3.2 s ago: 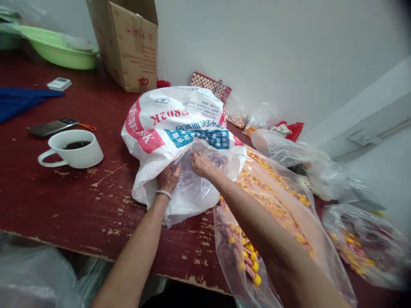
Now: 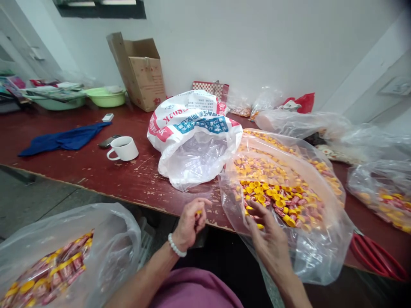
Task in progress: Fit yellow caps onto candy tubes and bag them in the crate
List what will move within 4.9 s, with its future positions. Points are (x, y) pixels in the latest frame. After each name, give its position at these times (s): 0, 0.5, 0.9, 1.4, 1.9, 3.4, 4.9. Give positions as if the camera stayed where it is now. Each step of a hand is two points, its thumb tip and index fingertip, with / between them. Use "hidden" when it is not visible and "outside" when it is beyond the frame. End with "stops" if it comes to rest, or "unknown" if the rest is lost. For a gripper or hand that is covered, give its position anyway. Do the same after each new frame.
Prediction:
pink candy stick with yellow cap: (198, 214) (187, 169) (193, 172) (187, 177) (201, 197) (211, 216) hidden
pink candy stick with yellow cap: hidden hidden hidden (269, 210) (226, 206) (225, 220) hidden
clear plastic tubes: (198, 220) (182, 172) (189, 174) (185, 182) (206, 212) (215, 232) hidden
left hand: (203, 200)/(210, 203) (187, 172)/(191, 171) (191, 174)/(197, 172) (194, 181)/(195, 173) (215, 201)/(212, 194) (228, 222)/(234, 218) (56, 243)/(48, 246)
right hand: (249, 218)/(251, 204) (260, 218)/(259, 214) (259, 220)/(255, 214) (266, 212)/(267, 207) (231, 211)/(229, 205) (216, 238)/(223, 207) unknown

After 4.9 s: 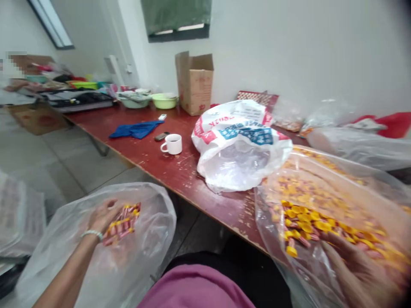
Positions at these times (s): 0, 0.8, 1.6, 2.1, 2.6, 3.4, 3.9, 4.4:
clear plastic tubes: hidden hidden (239, 182) (230, 212) (227, 218) (256, 235) (257, 240) (257, 253)
pink candy stick with yellow cap: hidden hidden hidden hidden hidden (313, 229) (275, 235) (261, 243)
left hand: (126, 201)/(122, 202) (238, 165)/(236, 161) (247, 190)/(248, 181) (237, 214)/(243, 215) (232, 229)/(236, 221) (268, 247)/(265, 241) (272, 257)/(270, 250) (268, 254)/(269, 252)

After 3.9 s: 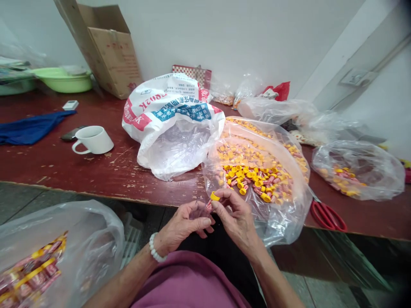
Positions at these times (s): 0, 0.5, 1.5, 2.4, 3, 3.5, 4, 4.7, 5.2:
clear plastic tubes: (200, 211) (202, 222) (204, 214) (193, 216) (163, 221) hidden hidden hidden hidden
pink candy stick with yellow cap: (213, 200) (204, 211) (212, 205) (193, 207) (158, 210) outside hidden hidden hidden
pink candy stick with yellow cap: hidden hidden hidden hidden (167, 208) outside hidden hidden hidden
left hand: (212, 219)/(212, 213) (209, 219)/(212, 215) (217, 221)/(215, 218) (209, 222)/(211, 215) (173, 215)/(174, 210) (9, 276)/outside (143, 182)/(147, 176) (104, 275)/(82, 253) (130, 199)/(135, 185)
right hand: (216, 202)/(214, 198) (199, 233)/(208, 203) (214, 206)/(209, 195) (193, 231)/(191, 198) (197, 222)/(201, 193) (222, 192)/(224, 188) (225, 192)/(226, 185) stops

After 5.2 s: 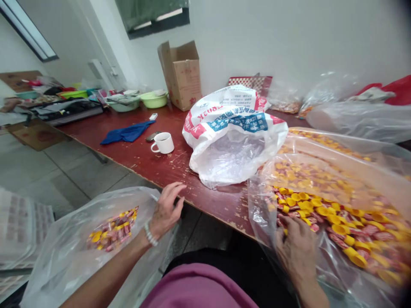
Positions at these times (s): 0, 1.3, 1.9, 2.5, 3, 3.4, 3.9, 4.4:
clear plastic tubes: hidden hidden (212, 159) (235, 218) (235, 222) (236, 224) (243, 231) hidden
pink candy stick with yellow cap: hidden hidden (294, 220) (259, 219) (250, 223) (245, 219) hidden hidden
pink candy stick with yellow cap: hidden hidden hidden hidden hidden (290, 227) (265, 233) (255, 251)
right hand: (282, 226)/(281, 216) (284, 222)/(285, 212) (297, 224)/(302, 217) (269, 226)/(262, 211) (279, 238)/(263, 222) (298, 228)/(296, 224) (270, 237)/(260, 224) (256, 212)/(255, 199)

